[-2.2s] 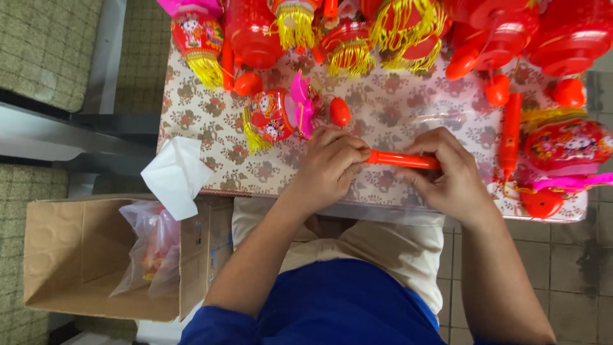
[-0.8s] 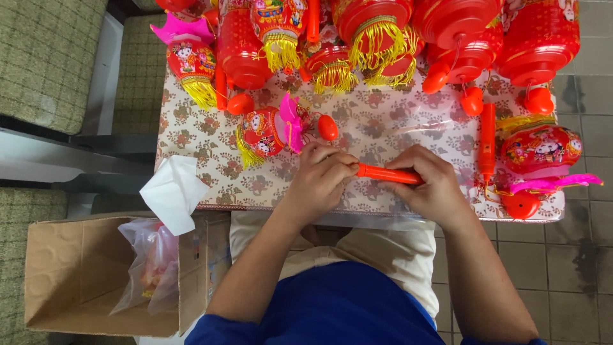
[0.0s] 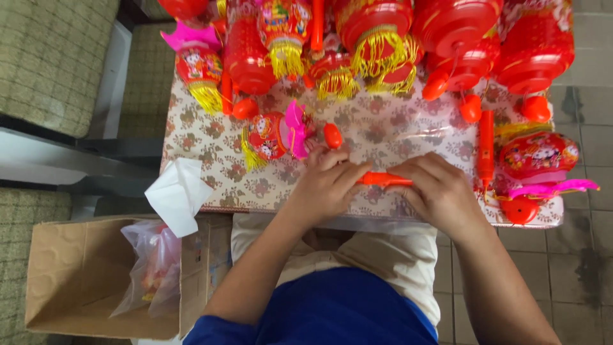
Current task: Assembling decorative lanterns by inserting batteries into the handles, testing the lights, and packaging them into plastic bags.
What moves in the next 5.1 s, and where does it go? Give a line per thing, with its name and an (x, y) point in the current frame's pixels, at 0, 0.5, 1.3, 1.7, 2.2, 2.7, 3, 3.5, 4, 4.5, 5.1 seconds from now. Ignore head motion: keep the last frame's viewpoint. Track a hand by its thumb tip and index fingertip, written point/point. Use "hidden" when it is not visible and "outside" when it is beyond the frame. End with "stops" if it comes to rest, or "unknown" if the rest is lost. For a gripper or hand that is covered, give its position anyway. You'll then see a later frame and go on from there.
small red lantern with pink top and yellow tassel: (271, 136) (271, 136) (271, 136) (271, 136) (271, 136) (299, 141) (301, 140) (278, 129) (258, 137) (260, 120) (255, 128)
red tubular lantern handle: (395, 180) (392, 183) (393, 183) (394, 182) (407, 176) (416, 170) (417, 170) (432, 168) (419, 169) (389, 216) (385, 221)
small red handle cap: (363, 178) (364, 182) (368, 182) (370, 182) (379, 173) (391, 163) (393, 163) (410, 158) (398, 162) (375, 197) (371, 205)
left hand: (366, 186)/(371, 165) (370, 193)/(371, 173) (361, 179)/(373, 172) (374, 192)/(375, 173) (281, 169)/(262, 114) (284, 160)/(277, 133) (313, 181)/(295, 114) (261, 148)/(250, 118) (234, 164)/(246, 113) (214, 142)/(241, 98) (201, 148)/(234, 106)
right hand: (384, 186)/(387, 174) (384, 190)/(384, 177) (381, 188)/(374, 177) (384, 189)/(376, 179) (396, 182)/(389, 173) (406, 171)/(398, 171) (408, 170)/(401, 172) (422, 166)/(414, 169) (412, 169)/(405, 170) (390, 217)/(381, 226) (385, 220)/(373, 227)

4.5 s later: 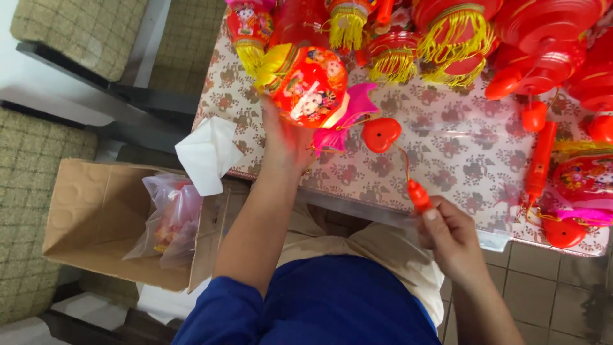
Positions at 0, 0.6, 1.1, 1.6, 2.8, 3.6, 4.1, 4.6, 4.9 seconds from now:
small red lantern with pink top and yellow tassel: (311, 87) (304, 95) (300, 97) (302, 97) (299, 98) (298, 98) (299, 98) (293, 100) (295, 104)
red tubular lantern handle: (426, 211) (420, 216) (423, 223) (424, 221) (422, 219) stops
small red handle cap: (415, 189) (408, 196) (405, 199) stops
left hand: (264, 101)/(294, 60) (248, 105)/(287, 68) (245, 106)/(282, 69) (247, 107)/(284, 72) (242, 106)/(284, 72) (238, 101)/(283, 67) (242, 106)/(283, 72) (235, 109)/(277, 74) (236, 111)/(279, 75)

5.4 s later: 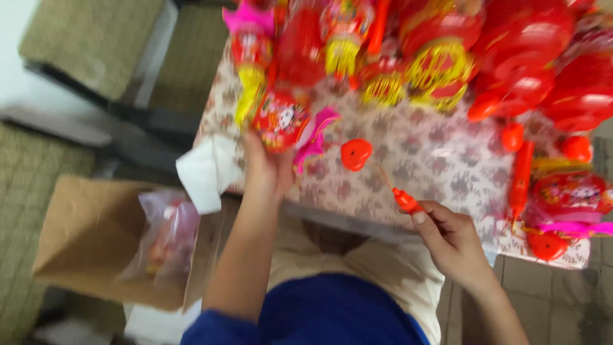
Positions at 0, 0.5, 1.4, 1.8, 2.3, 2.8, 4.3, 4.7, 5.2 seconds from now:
small red lantern with pink top and yellow tassel: (283, 121) (281, 145) stops
red tubular lantern handle: (420, 212) (430, 182) (428, 176) (423, 166) (418, 162) stops
small red handle cap: (401, 197) (401, 172) (404, 172) (400, 163) (402, 159) (397, 161) (393, 157) stops
left hand: (243, 129)/(270, 99) (265, 146)/(228, 130) (404, 172)/(411, 161) (398, 164)/(403, 153) (404, 161)/(408, 150) (401, 165)/(403, 153) (399, 164)/(395, 151) stops
right hand: (416, 214)/(403, 217) (415, 184)/(409, 181) (416, 179)/(408, 167) (407, 172)/(398, 156) (418, 159)/(405, 160) (411, 169)/(408, 156) (407, 162)/(412, 148) stops

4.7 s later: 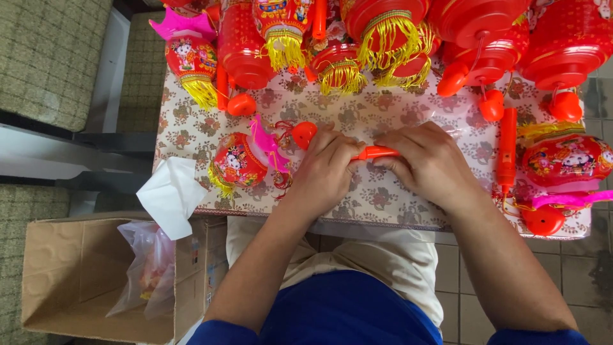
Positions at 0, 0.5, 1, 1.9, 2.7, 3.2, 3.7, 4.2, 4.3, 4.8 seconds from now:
red tubular lantern handle: (387, 151) (385, 152) (386, 153) (385, 154) (390, 148) (388, 150) (394, 154) (403, 147) (400, 148) (407, 138)
small red handle cap: (360, 153) (360, 155) (360, 154) (362, 157) (354, 147) (351, 142) (347, 138) stops
blue and white AA battery: hidden hidden hidden hidden (371, 149) (372, 157) (351, 180) (341, 168) (342, 169) (321, 196)
blue and white AA battery: hidden hidden hidden hidden hidden hidden (360, 172) (332, 175) (333, 174) (274, 173)
left hand: (367, 159)/(363, 145) (366, 160)/(362, 148) (367, 161)/(361, 151) (366, 161)/(363, 152) (362, 156)/(358, 142) (356, 160)/(358, 142) (351, 159)/(369, 155) (356, 173)/(352, 163) (354, 174)/(348, 165) (328, 201)/(328, 189)
right hand: (371, 158)/(373, 142) (372, 157)/(375, 143) (371, 158)/(376, 142) (369, 162)/(374, 144) (383, 146)/(382, 143) (381, 156)/(381, 146) (391, 162)/(369, 160) (402, 153)/(390, 141) (397, 155)/(389, 145) (318, 210)/(313, 181)

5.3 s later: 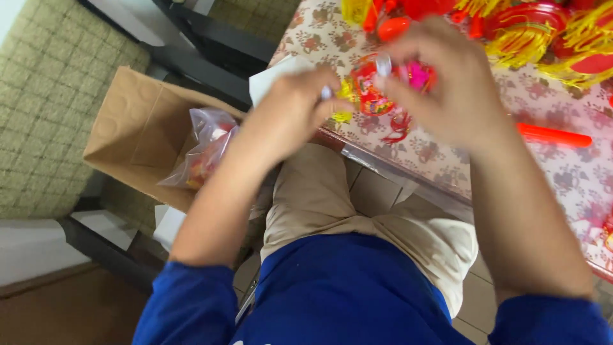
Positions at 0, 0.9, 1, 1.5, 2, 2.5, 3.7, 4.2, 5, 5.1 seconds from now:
red tubular lantern handle: (554, 135) (554, 135) (554, 135) (549, 136) (544, 137) (536, 139) (535, 145) (534, 147) (538, 156) (538, 155)
small red handle cap: (490, 110) (490, 110) (490, 110) (490, 110) (493, 106) (489, 123) (493, 134) stops
blue and white AA battery: (327, 93) (322, 60) (321, 59) (327, 64) (334, 68) stops
blue and white AA battery: (384, 65) (336, 56) (335, 55) (338, 62) stops
left hand: (354, 110)/(338, 100) (328, 78)/(325, 58) (329, 77)/(326, 58) (342, 60)/(336, 20) (479, 128)/(508, 115) (495, 134)/(516, 119) (518, 143)/(524, 127) (520, 144)/(528, 132) (514, 146)/(506, 140) (513, 144)/(505, 139)
right hand: (377, 81)/(383, 66) (344, 66)/(334, 51) (344, 66)/(335, 49) (482, 64)/(470, 54) (547, 144)/(557, 123) (542, 142)/(554, 130) (552, 141)/(556, 142) (541, 150)/(541, 135) (545, 152)/(550, 144) (539, 151)/(552, 143)

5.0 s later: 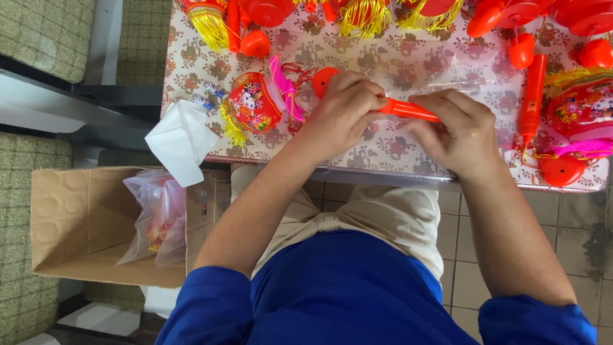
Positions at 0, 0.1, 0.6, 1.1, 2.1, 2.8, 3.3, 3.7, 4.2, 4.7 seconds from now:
red tubular lantern handle: (415, 111) (415, 110) (415, 106) (414, 106) (410, 108) (410, 106) (409, 107) (404, 112) (397, 92) (398, 91)
small red handle cap: (386, 105) (384, 103) (385, 101) (384, 102) (384, 105) (385, 105) (385, 108) (384, 112) (365, 97) (365, 95)
left hand: (385, 113)/(378, 109) (384, 111)/(377, 109) (385, 110)/(375, 107) (385, 110)/(375, 106) (386, 111)/(375, 109) (385, 109)/(376, 115) (386, 111)/(374, 113) (382, 116)/(375, 118) (355, 101)/(367, 97) (354, 98)/(370, 88)
right hand: (409, 109)/(412, 99) (405, 110)/(414, 98) (406, 109)/(414, 92) (398, 114)/(417, 94) (401, 112)/(411, 96) (404, 117)/(411, 102) (400, 110)/(406, 101) (396, 115)/(404, 105) (399, 158)/(423, 112) (425, 197)/(415, 130)

